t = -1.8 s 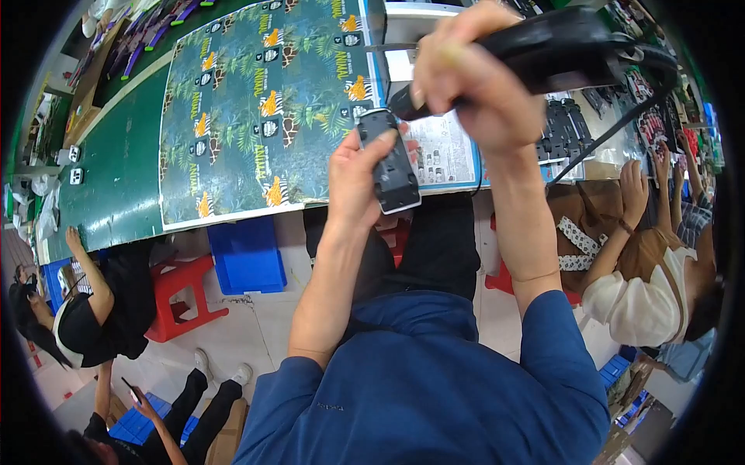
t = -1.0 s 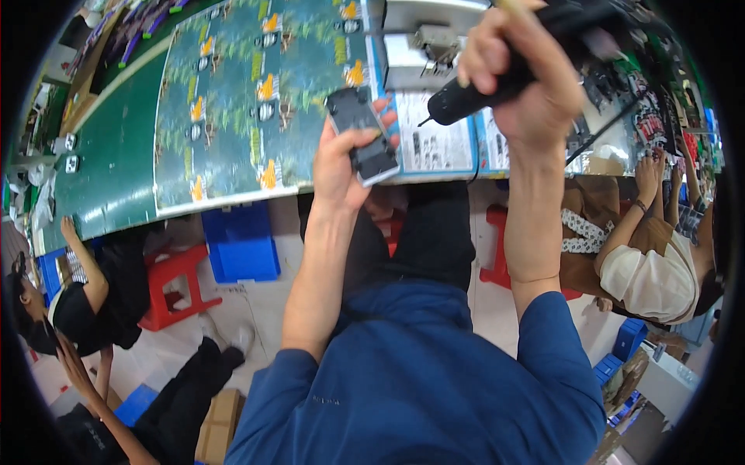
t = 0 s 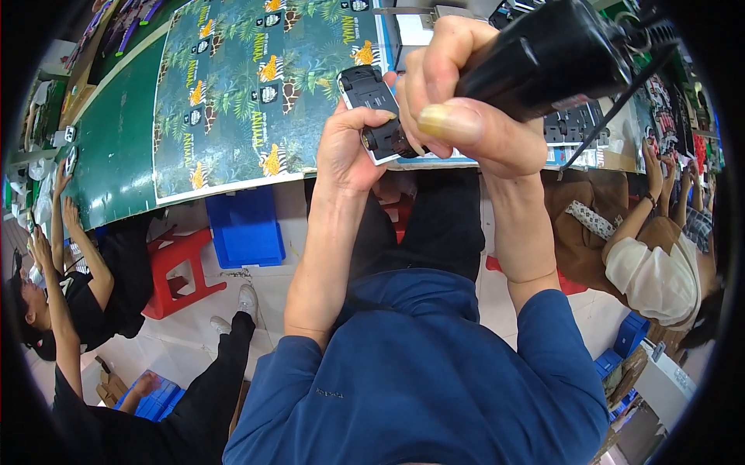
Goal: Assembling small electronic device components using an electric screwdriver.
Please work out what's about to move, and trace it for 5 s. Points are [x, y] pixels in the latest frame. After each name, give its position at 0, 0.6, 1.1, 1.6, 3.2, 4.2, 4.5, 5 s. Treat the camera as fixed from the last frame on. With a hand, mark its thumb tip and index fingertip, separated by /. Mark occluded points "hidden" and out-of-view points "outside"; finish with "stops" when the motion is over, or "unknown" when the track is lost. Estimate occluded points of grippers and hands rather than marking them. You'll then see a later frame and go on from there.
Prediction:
black electric screwdriver: [512, 77] [590, 166] [568, 157] [657, 272] outside [544, 31] outside outside
white toy car with black underside: [374, 113] [256, 52] [59, 167] [59, 167] hidden hidden hidden hidden
white toy car with black underside: hidden hidden hidden [505, 94] [397, 121] [405, 129] stops
left hand: [385, 114]/[386, 73] [373, 98]/[342, 33] [204, 142]/[165, 98] [516, 108]/[509, 84] [398, 99]/[405, 91] [416, 108]/[417, 91] stops
right hand: [430, 115]/[442, 90] [602, 241]/[589, 163] [576, 208]/[563, 153] [637, 345]/[656, 296] outside [494, 2]/[481, 3] unknown

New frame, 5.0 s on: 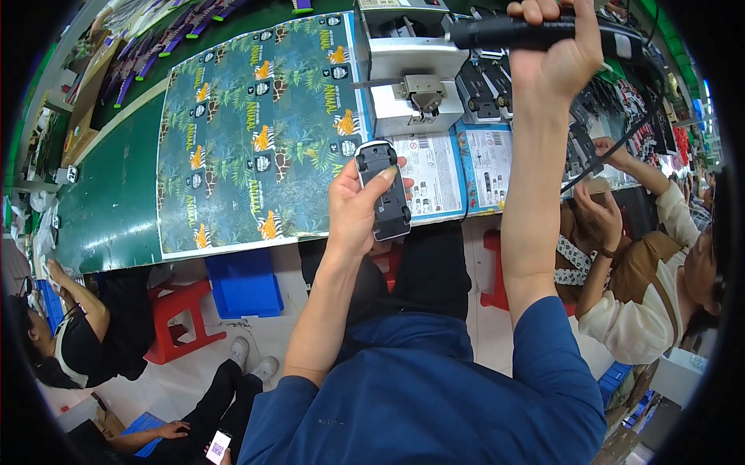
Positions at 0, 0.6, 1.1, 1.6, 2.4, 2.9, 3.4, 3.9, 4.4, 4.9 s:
black electric screwdriver: [541, 35] [466, 48] [491, 122] [472, 124] [541, 83] [460, 54] [486, 165] [469, 163] [473, 175] [560, 186]
white toy car with black underside: [383, 189] [397, 196] [381, 202] [380, 198] [357, 200] [363, 200] [351, 205] [356, 207] [372, 208] [393, 216]
left hand: [391, 172]/[391, 157] [390, 174]/[388, 158] [390, 175]/[389, 158] [392, 177]/[391, 158] [351, 172]/[356, 147] [366, 193]/[349, 146] [368, 182]/[347, 142] [363, 183]/[361, 149] [367, 180]/[371, 145] [345, 175]/[368, 155]
right hand: outside/[581, 7] [406, 11]/[424, 39] [467, 97]/[462, 90] [383, 139]/[405, 127] [526, 37]/[516, 43] [398, 16]/[419, 45] [448, 157]/[442, 147] [403, 185]/[420, 171] [398, 212]/[421, 189] [572, 191]/[539, 156]

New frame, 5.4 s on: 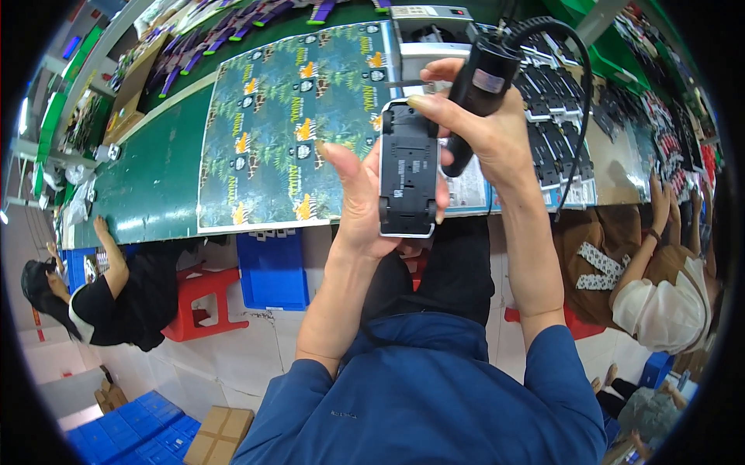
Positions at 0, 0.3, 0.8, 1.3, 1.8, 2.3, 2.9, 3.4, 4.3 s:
black electric screwdriver: [480, 95] [481, 93] [476, 102] [528, 135] [578, 177] [643, 264] [647, 227] [514, 56] [521, 95]
white toy car with black underside: [409, 169] [389, 154] [347, 169] [261, 155] [138, 175] stops
white toy car with black underside: hidden hidden hidden hidden hidden hidden [510, 165] [420, 181] [423, 186]
left hand: [306, 151]/[428, 130] [428, 166]/[419, 130] [383, 136]/[426, 127] [271, 161]/[280, 141] [255, 170]/[245, 156] [529, 159]/[508, 140] [517, 176]/[497, 159] [418, 166]/[425, 161] [430, 171]/[433, 161]
right hand: [418, 107]/[432, 86] [429, 94]/[440, 82] [435, 97]/[444, 89] [524, 112]/[517, 105] [604, 184]/[582, 149] [668, 321]/[666, 257] [695, 267]/[673, 208] [464, 17]/[476, 29] [485, 70]/[475, 69]

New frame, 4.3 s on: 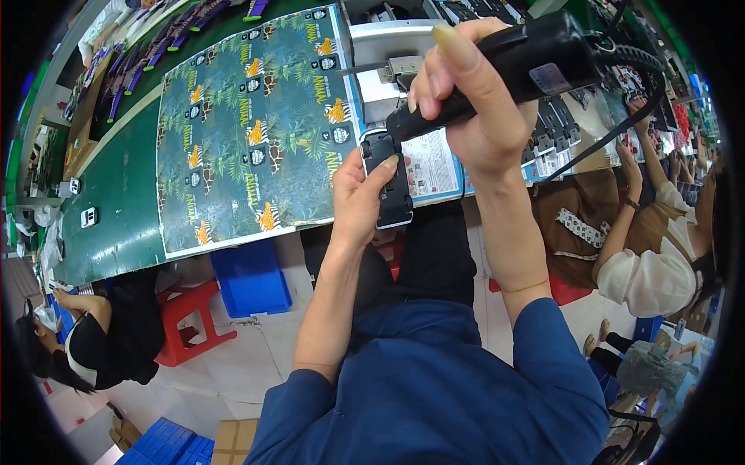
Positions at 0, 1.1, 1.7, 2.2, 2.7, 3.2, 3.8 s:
black electric screwdriver: [495, 77] [520, 55] [439, 60] [479, 163] [452, 143] [455, 145] [545, 188]
white toy car with black underside: [387, 178] [362, 180] [370, 187] [360, 201] [356, 198] [331, 199] [147, 184]
left hand: [392, 161]/[394, 150] [369, 156]/[375, 143] [369, 184]/[363, 136] [374, 179]/[362, 135] [360, 177]/[362, 135] [358, 171]/[361, 139] [193, 193]/[171, 146]
right hand: [450, 51]/[436, 50] outside/[503, 19] outside/[403, 16] [417, 132]/[433, 132] [374, 227]/[393, 194] [411, 181]/[405, 148] [571, 204]/[548, 168]

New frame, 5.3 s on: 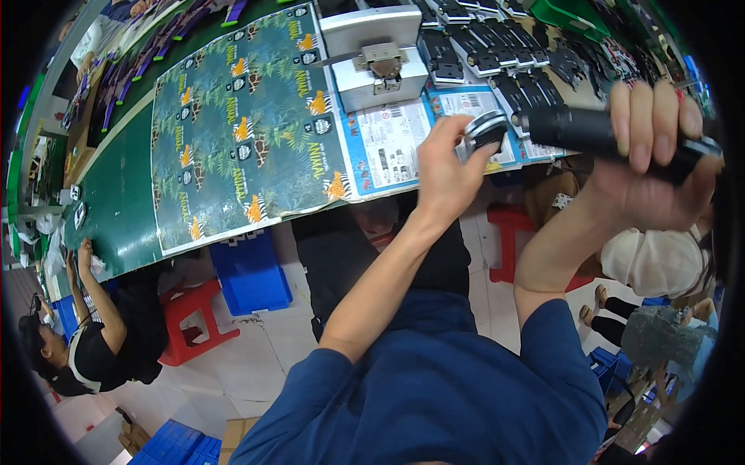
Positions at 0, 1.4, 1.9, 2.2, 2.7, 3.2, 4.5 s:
black electric screwdriver: [611, 137] [458, 49] [433, 60] [438, 101] [430, 95] [465, 22] [404, 13]
white toy car with black underside: [485, 133] [362, 164] [365, 165] [366, 168] [370, 168] [331, 152] [328, 155]
left hand: [491, 147]/[475, 128] [365, 140]/[366, 130] [370, 142]/[371, 132] [373, 147]/[367, 133] [377, 147]/[373, 133] [345, 164]/[327, 123] [338, 167]/[327, 124]
right hand: [715, 184]/[696, 135] outside/[432, 19] [353, 78]/[370, 74] [348, 147]/[372, 109] [369, 131]/[389, 102] [418, 7]/[428, 3] [348, 6]/[367, 19]

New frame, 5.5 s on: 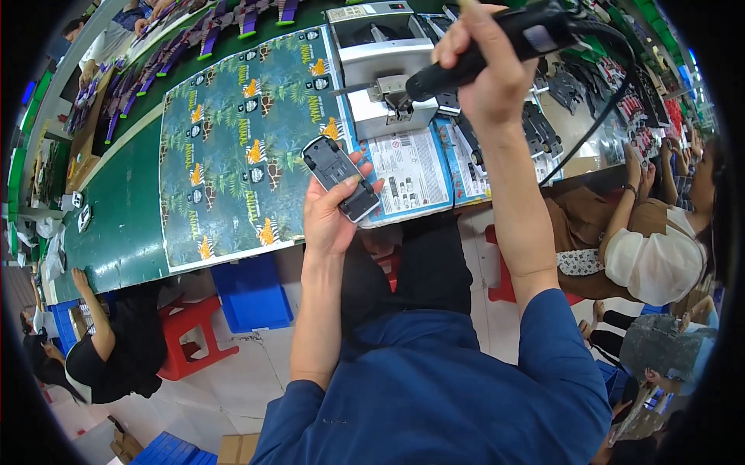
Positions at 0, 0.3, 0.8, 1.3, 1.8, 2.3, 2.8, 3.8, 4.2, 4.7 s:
black electric screwdriver: [489, 56] [432, 47] [416, 55] [459, 142] [439, 141] [428, 143] [524, 176] [627, 235] [614, 219] [649, 201]
white toy car with black underside: [341, 179] [362, 179] [352, 195] [335, 207] [320, 209] [322, 232] [259, 184] [134, 233] hidden hidden
white toy car with black underside: hidden hidden hidden hidden hidden hidden hidden [460, 130] [441, 125] [453, 169]
left hand: [354, 182]/[339, 153] [353, 182]/[338, 153] [352, 182]/[339, 152] [356, 181]/[343, 147] [350, 174]/[352, 149] [346, 171]/[368, 153] [314, 156]/[307, 123] [473, 140]/[451, 128] [459, 141]/[425, 109] [466, 173]/[445, 143]
right hand: outside/[473, 18] [376, 17]/[393, 40] [364, 5]/[384, 37] [419, 135]/[419, 132] [367, 166]/[383, 156] [368, 186]/[384, 168] [561, 198]/[525, 163] [623, 279]/[625, 240] [589, 250]/[591, 230] [618, 204]/[612, 195]

